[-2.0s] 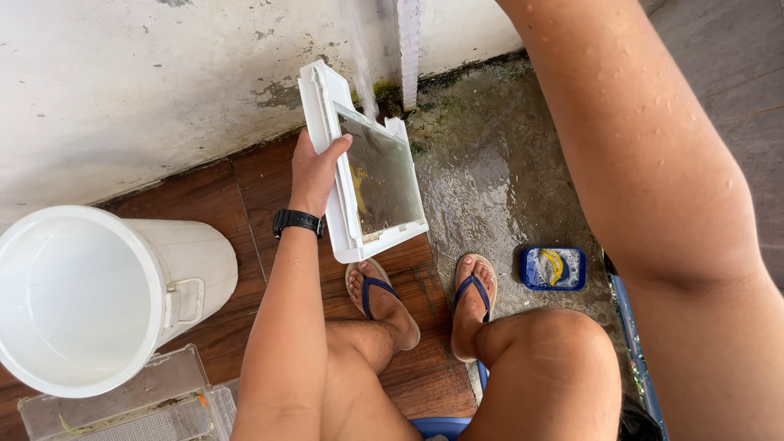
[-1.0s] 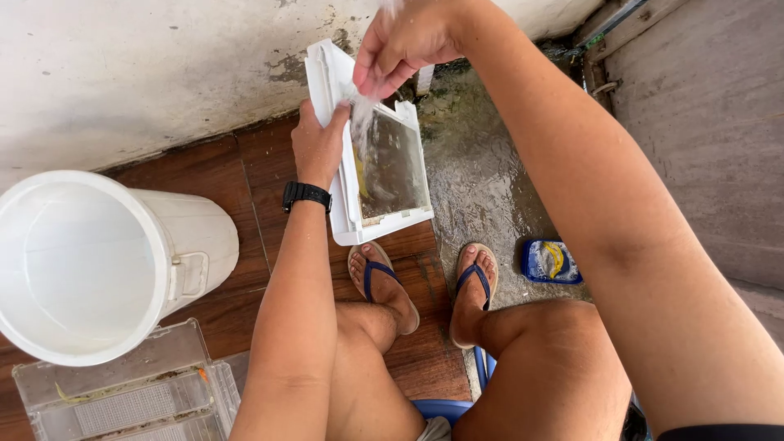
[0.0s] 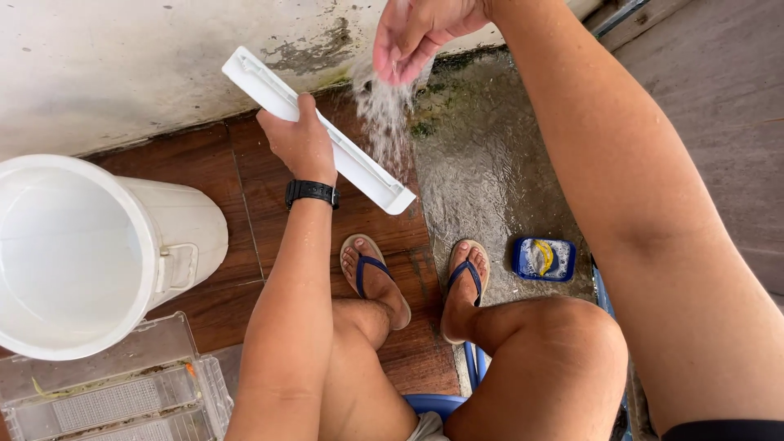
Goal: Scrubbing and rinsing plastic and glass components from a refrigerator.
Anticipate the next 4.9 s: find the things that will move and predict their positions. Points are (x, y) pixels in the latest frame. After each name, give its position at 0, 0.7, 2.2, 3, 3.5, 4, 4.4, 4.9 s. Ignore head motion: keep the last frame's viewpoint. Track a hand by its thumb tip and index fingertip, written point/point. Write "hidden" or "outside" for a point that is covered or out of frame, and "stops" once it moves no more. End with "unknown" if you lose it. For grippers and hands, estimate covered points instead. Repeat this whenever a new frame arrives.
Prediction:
white-framed glass refrigerator shelf: (323, 132) (342, 123) (348, 143) (380, 136) (407, 139) (366, 152) (369, 159) (375, 170)
left hand: (307, 93)/(290, 98) (311, 86)/(295, 90) (330, 104)/(323, 89) (397, 109)/(336, 74) (463, 115)/(427, 100) (441, 146)/(434, 127) (434, 178)/(434, 164) (431, 203)/(439, 189)
right hand: (392, 58)/(381, 70) (384, 81)/(382, 89) (374, 68)/(354, 62) (374, 64)/(365, 64) (393, 71)/(387, 63) (401, 79)/(391, 78) (399, 85)/(391, 86) (391, 93)/(386, 94)

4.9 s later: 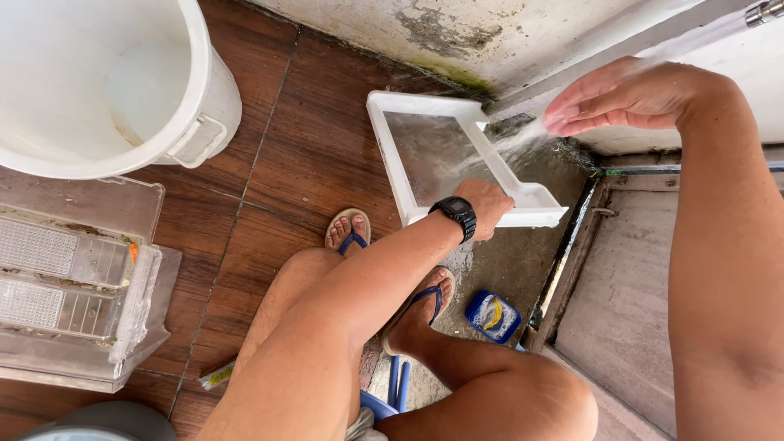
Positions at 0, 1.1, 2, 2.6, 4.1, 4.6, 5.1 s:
white-framed glass refrigerator shelf: (451, 162) (435, 153) (441, 156) (438, 152) (439, 168) (441, 171) (428, 143)
left hand: (483, 221)/(496, 213) (427, 154)/(445, 159) (434, 139)/(456, 129) (454, 124)/(421, 63) (459, 140)/(426, 87) (464, 145)/(435, 93) (434, 123)/(401, 46)
right hand: (568, 112)/(547, 109) (551, 85)/(531, 67) (548, 84)/(537, 74) (546, 83)/(540, 70) unknown

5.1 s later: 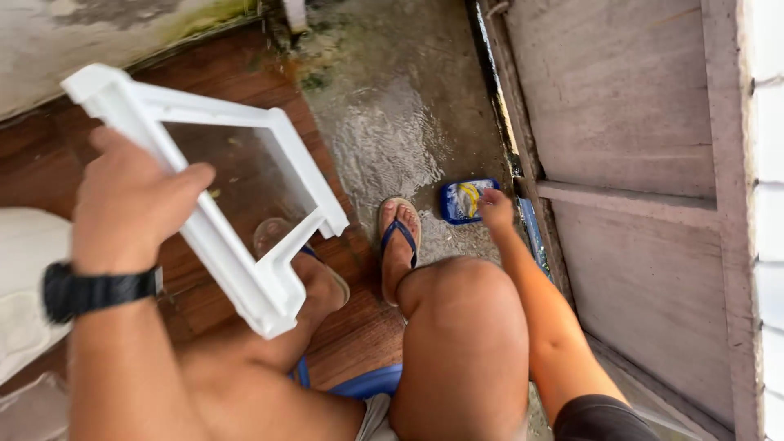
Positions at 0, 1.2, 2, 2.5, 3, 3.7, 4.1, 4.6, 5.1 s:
white-framed glass refrigerator shelf: (227, 190) (314, 143) (373, 144) (424, 125) (411, 126) (380, 124) (374, 128) (381, 131) (380, 134)
yellow and silver scrubbing sponge: (470, 198) (504, 218) (515, 216) (507, 222) (504, 224) (502, 224) (508, 227) (416, 161) (367, 111)
left hand: (203, 174)/(93, 137) (296, 168)/(269, 96) (414, 162)/(436, 159) (427, 167)/(436, 171) (378, 181)/(411, 147) (345, 135)/(310, 74) (321, 108)/(311, 97) (340, 99)/(325, 123) (346, 104)/(331, 122)
right hand: (477, 201)/(483, 189) (499, 227)/(503, 219) (507, 230)/(511, 225) (501, 232)/(504, 220) (511, 221)/(516, 217) (497, 219)/(504, 216) (517, 214)/(512, 219) (426, 170)/(419, 164) (364, 167)/(357, 140)

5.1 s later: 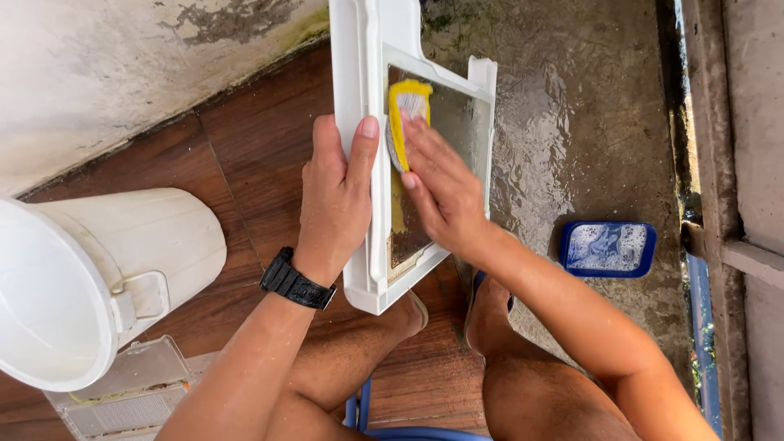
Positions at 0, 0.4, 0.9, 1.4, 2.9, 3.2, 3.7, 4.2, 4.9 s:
yellow and silver scrubbing sponge: (408, 120) (414, 127) (414, 85) (419, 62) (419, 117) (424, 239) (428, 230) (464, 196) (482, 148)
left hand: (366, 124)/(359, 140) (371, 124)/(359, 139) (384, 125)/(368, 142) (386, 125)/(369, 140) (388, 129)/(373, 138) stops
right hand: (405, 188)/(397, 156) (417, 177)/(410, 158) (422, 163)/(411, 99) (425, 145)/(416, 77) (434, 218)/(414, 157) (441, 311)/(409, 274) (448, 307)/(419, 267) (469, 238)/(467, 192) (483, 166)/(486, 144)

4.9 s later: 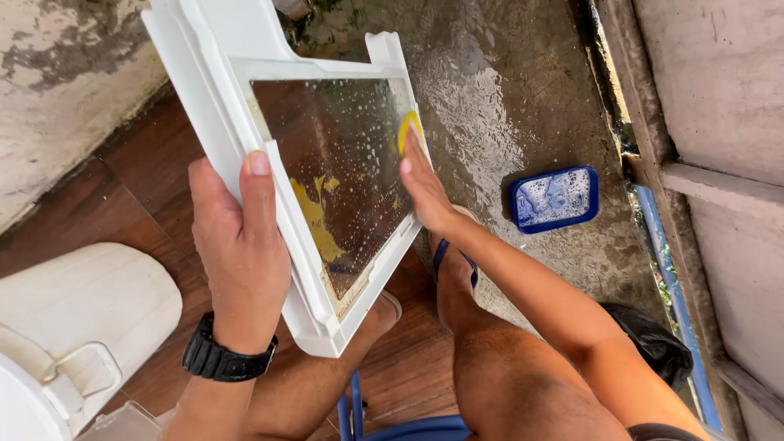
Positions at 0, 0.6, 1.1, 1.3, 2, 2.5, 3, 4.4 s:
white-framed glass refrigerator shelf: (318, 172) (316, 172) (324, 172) (320, 169) (323, 175) (321, 174) (328, 175) (357, 208)
yellow and silver scrubbing sponge: (408, 135) (398, 110) (324, 87) (344, 67) (326, 126) (427, 186) (425, 191) (592, 197)
left hand: (257, 160)/(254, 163) (262, 161)/(253, 176) (264, 162)/(257, 180) (263, 161)/(256, 176) (266, 165)/(260, 180) (268, 163)/(261, 176) (278, 161)/(270, 177) (357, 328)/(381, 309)
right hand: (410, 156)/(413, 128) (399, 134)/(397, 101) (340, 160)/(319, 92) (357, 138)/(338, 78) (357, 197)/(328, 142) (434, 227)/(425, 196) (435, 228)/(427, 198) (587, 197)/(594, 189)

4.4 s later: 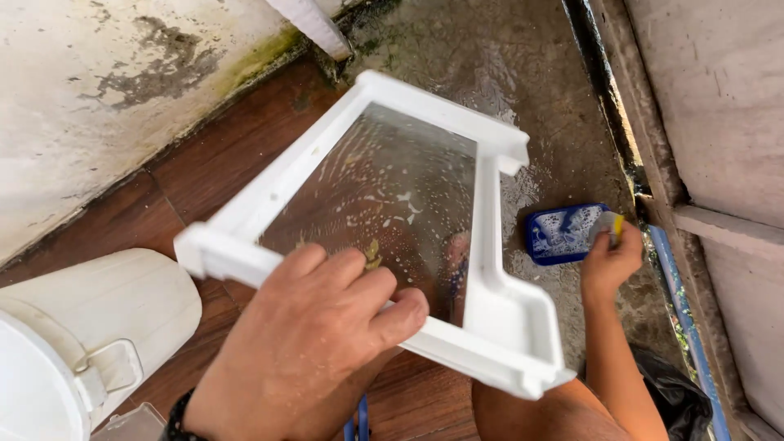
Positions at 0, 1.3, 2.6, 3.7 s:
white-framed glass refrigerator shelf: (380, 220) (406, 208) (397, 191) (402, 188)
yellow and silver scrubbing sponge: (608, 229) (587, 230) (362, 224) (328, 125)
left hand: (374, 327)/(397, 311) (388, 275)/(400, 241) (359, 263)/(328, 172) (359, 251)/(334, 166)
right hand: (602, 229)/(609, 221) (607, 206)/(595, 214) (364, 233)/(347, 227) (345, 163)/(323, 142)

